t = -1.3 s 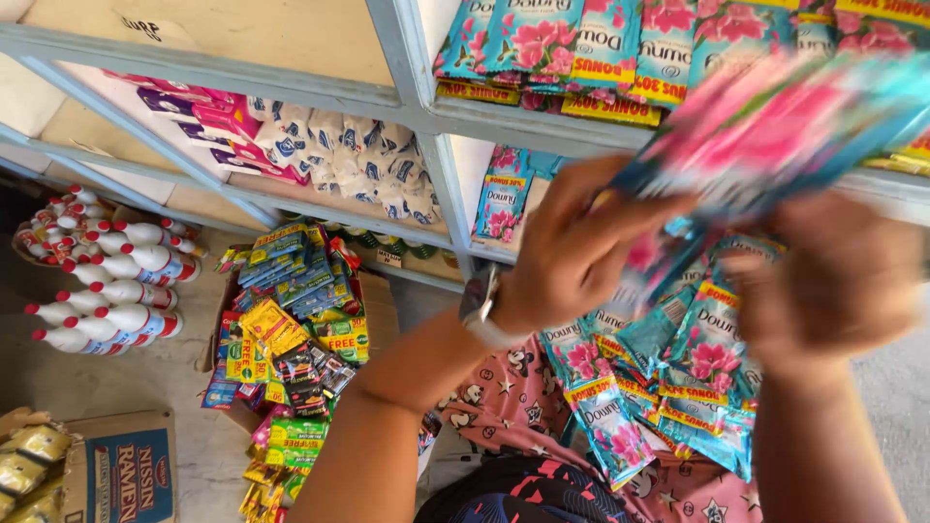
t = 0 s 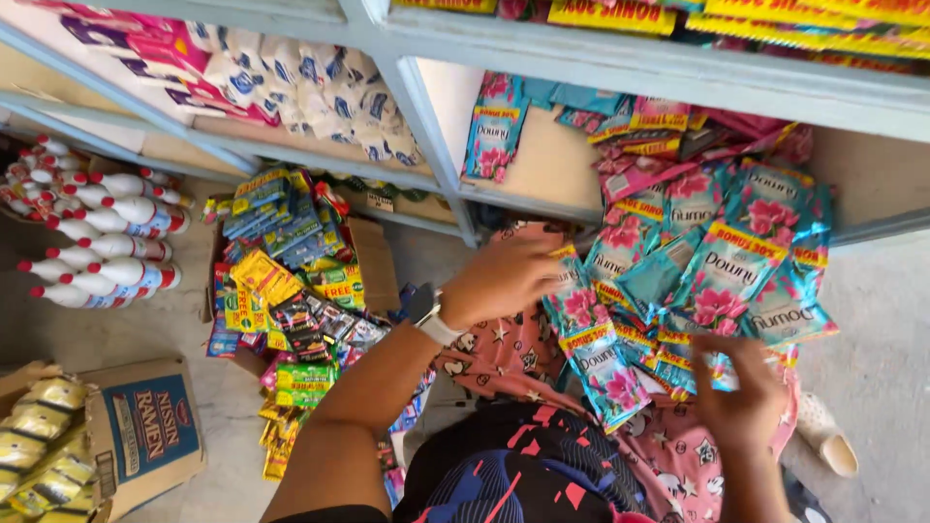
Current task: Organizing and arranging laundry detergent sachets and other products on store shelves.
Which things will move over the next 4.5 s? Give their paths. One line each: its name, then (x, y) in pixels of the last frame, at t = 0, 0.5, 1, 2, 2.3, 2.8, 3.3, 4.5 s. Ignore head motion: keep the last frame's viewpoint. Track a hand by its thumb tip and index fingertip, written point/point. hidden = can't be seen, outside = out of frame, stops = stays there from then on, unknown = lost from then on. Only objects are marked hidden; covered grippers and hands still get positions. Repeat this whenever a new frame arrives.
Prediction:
teal floral Downy sachet strip: (593, 341) (573, 323) (561, 390) (573, 450) (577, 454) (572, 468) (591, 461) (585, 469)
left hand: (560, 300)/(560, 286) (463, 406)/(468, 398) (585, 395)/(596, 353) (603, 441)/(591, 425) (605, 427)/(602, 417) (581, 488)/(563, 442) (595, 490)/(577, 447) (569, 513)/(557, 482)
right hand: (700, 348)/(709, 341) (596, 404)/(618, 339) (593, 430)/(610, 366) (612, 448)/(621, 443) (611, 440)/(621, 435) (607, 499)/(622, 481) (613, 481)/(627, 476) (616, 519)/(616, 519)

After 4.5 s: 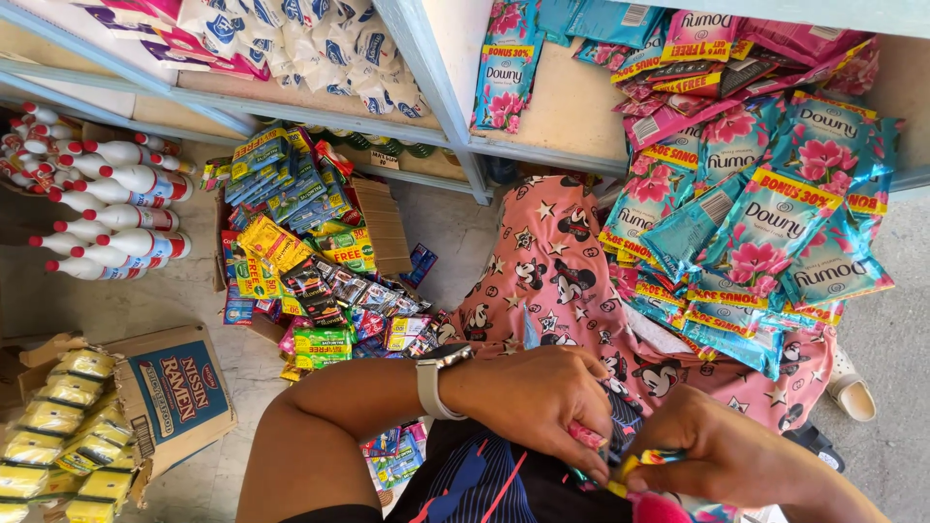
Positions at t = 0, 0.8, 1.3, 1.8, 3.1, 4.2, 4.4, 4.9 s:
teal floral Downy sachet strip: (607, 440) (551, 281) (723, 175) hidden outside stops
single teal Downy sachet: (661, 468) (565, 42) (537, 30) stops
teal Downy sachets with yellow bonus band: (769, 232) (769, 232) (769, 232) (769, 232) (769, 232) (736, 194) (712, 198) (627, 235)
left hand: (591, 485)/(576, 452) (567, 292)/(567, 285) (672, 255)/(649, 98) outside (804, 97)/(843, 74) (689, 222)/(674, 218) (678, 209)/(665, 211) (608, 270)/(594, 265)
right hand: (637, 485)/(636, 485) (679, 128)/(671, 133) (740, 208)/(733, 203) unknown

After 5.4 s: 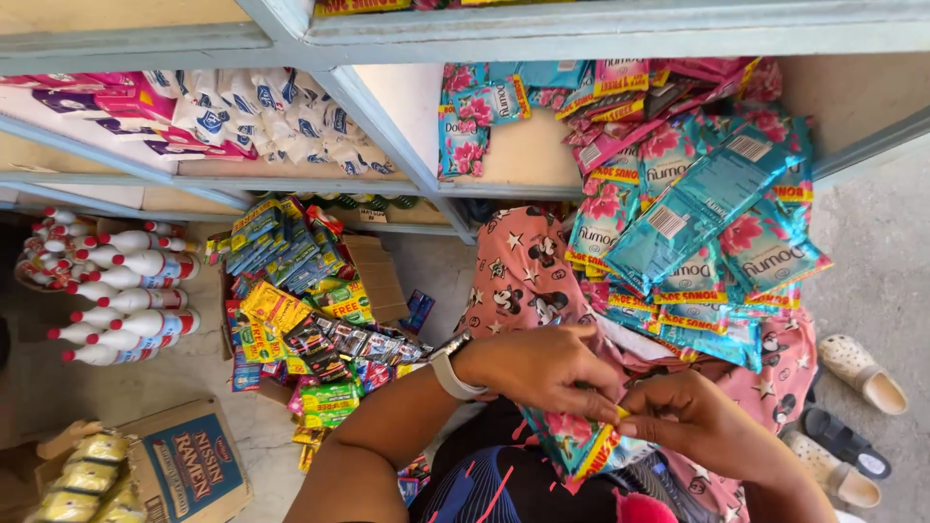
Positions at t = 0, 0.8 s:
teal Downy sachets with yellow bonus band: (584, 439) (627, 431)
left hand: (606, 424)/(597, 411) (637, 410)/(637, 394)

